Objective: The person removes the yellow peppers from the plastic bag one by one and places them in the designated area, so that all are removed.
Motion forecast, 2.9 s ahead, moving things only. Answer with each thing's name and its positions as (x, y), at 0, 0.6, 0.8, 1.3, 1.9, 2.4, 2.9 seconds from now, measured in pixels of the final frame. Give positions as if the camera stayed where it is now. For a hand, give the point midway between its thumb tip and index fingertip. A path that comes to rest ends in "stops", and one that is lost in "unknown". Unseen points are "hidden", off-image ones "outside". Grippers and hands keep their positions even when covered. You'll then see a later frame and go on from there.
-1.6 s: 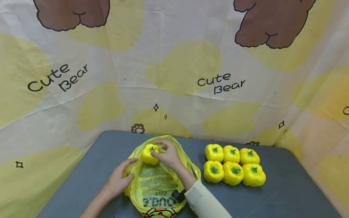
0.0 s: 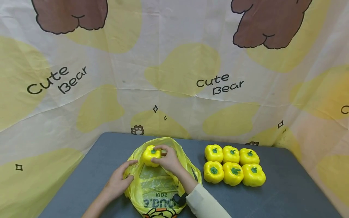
yellow bell pepper: (152, 156) (159, 157) (165, 159) (183, 164) (208, 182) (212, 188) (211, 190)
right hand: (150, 155) (158, 158) (165, 160) (182, 165) (208, 182) (213, 188) (212, 191)

